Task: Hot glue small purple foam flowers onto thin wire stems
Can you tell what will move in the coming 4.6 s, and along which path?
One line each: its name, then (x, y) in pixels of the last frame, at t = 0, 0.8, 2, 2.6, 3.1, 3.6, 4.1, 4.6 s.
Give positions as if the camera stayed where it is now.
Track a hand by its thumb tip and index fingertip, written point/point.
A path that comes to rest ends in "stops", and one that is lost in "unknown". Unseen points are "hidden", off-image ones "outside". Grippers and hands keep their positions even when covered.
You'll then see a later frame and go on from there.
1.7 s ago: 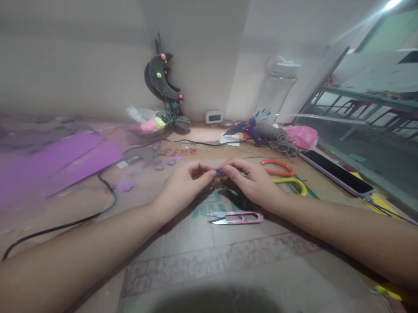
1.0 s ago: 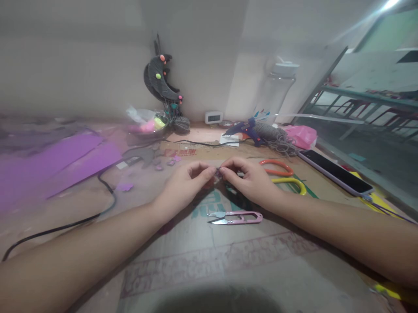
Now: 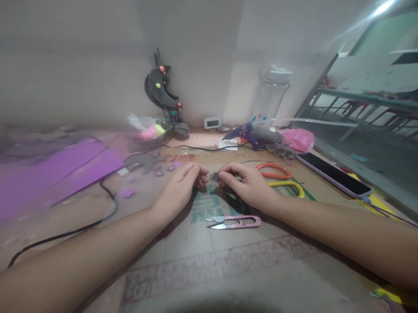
small purple foam flower on a thin gray stem: (215, 177) (215, 178) (215, 178) (216, 174) (216, 175) (217, 174) (219, 173) (221, 170)
left hand: (202, 166)/(208, 174) (205, 166)/(205, 180) (211, 178)/(215, 177) (214, 177)/(210, 183) (218, 182)/(217, 184) (218, 181)/(219, 183) (219, 183)/(218, 190) (218, 186)/(217, 189)
right hand: (220, 174)/(219, 181) (220, 176)/(217, 184) (220, 174)/(219, 181) (219, 176)/(218, 179) (219, 175)/(219, 179) (220, 174)/(220, 179) (223, 172)/(224, 178) (225, 171)/(226, 176)

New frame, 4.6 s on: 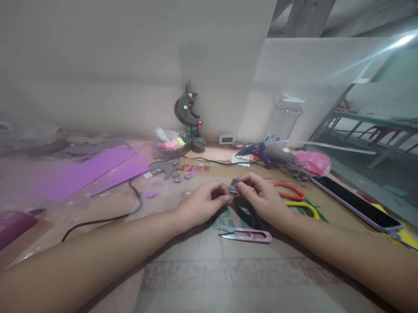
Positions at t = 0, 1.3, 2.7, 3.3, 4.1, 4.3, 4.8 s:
left hand: (230, 198)/(229, 201) (230, 190)/(227, 196) (180, 169)/(185, 167) (180, 168)/(181, 168) (184, 165)/(189, 161) (184, 161)/(187, 160) (223, 183)/(227, 184)

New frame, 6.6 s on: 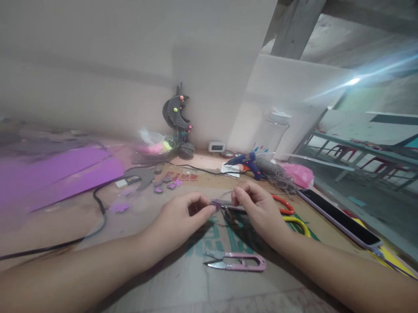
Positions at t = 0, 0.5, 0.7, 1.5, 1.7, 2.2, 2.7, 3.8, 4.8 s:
blue hot glue gun: (243, 161) (243, 161) (243, 161) (243, 161) (243, 161) (243, 161) (243, 161) (250, 160) (260, 186)
left hand: (215, 208)/(209, 217) (216, 207)/(210, 217) (216, 208)/(211, 216) (215, 206)/(213, 213) (216, 208)/(213, 214) (214, 203)/(211, 209) (212, 202)/(207, 207) (212, 204)/(207, 208) (213, 204)/(201, 202)
right hand: (235, 188)/(238, 202) (239, 200)/(243, 205) (241, 205)/(244, 208) (222, 203)/(219, 205) (221, 207)/(220, 211) (223, 201)/(223, 205) (255, 169)/(262, 180) (249, 167)/(251, 166) (249, 192)/(248, 194)

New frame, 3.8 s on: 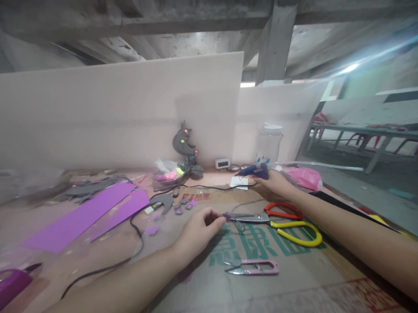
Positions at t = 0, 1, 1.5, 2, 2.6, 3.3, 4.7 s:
small purple foam flower on a thin gray stem: (227, 217) (223, 214) stops
blue hot glue gun: (253, 172) (262, 196) (264, 206) (263, 209) (258, 218) stops
left hand: (225, 218)/(222, 222) (225, 218)/(214, 217) (222, 210)/(214, 214) (224, 212)/(218, 213) stops
right hand: (254, 178)/(257, 177) (254, 202)/(255, 204) (252, 211)/(251, 212) (252, 218)/(253, 216) (250, 229)/(253, 225) (250, 226)/(257, 224) (252, 223)/(259, 225)

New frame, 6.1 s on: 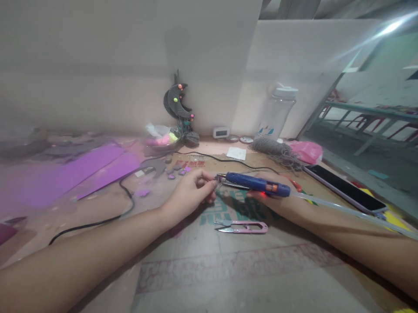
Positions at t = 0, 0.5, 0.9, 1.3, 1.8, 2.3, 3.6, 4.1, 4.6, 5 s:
blue hot glue gun: (256, 184) (256, 183) (255, 182) (255, 180) (265, 145) (253, 142) (249, 145) stops
right hand: (246, 191)/(254, 192) (248, 188)/(255, 190) (248, 188)/(252, 188) (249, 186)/(253, 188) (258, 151)/(262, 153) (251, 148)/(254, 150) unknown

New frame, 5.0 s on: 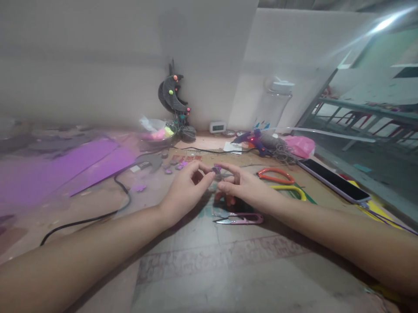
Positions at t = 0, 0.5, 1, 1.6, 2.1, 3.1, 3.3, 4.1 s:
small purple foam flower on a thin gray stem: (217, 170) (216, 172) (219, 174) (219, 176) (221, 180) (220, 180) (222, 179) (221, 174)
left hand: (213, 173)/(209, 177) (214, 175)/(210, 179) (218, 177)/(213, 182) (217, 173)/(214, 183) (219, 178)/(216, 187) (219, 177)/(215, 186) (221, 177)/(217, 186) (221, 178)/(224, 176)
right hand: (214, 185)/(213, 166) (226, 176)/(225, 178) (223, 176)/(220, 178) (224, 177)/(222, 170) (227, 176)/(225, 181) (227, 176)/(223, 179) (224, 173)/(223, 180) (220, 170)/(222, 177)

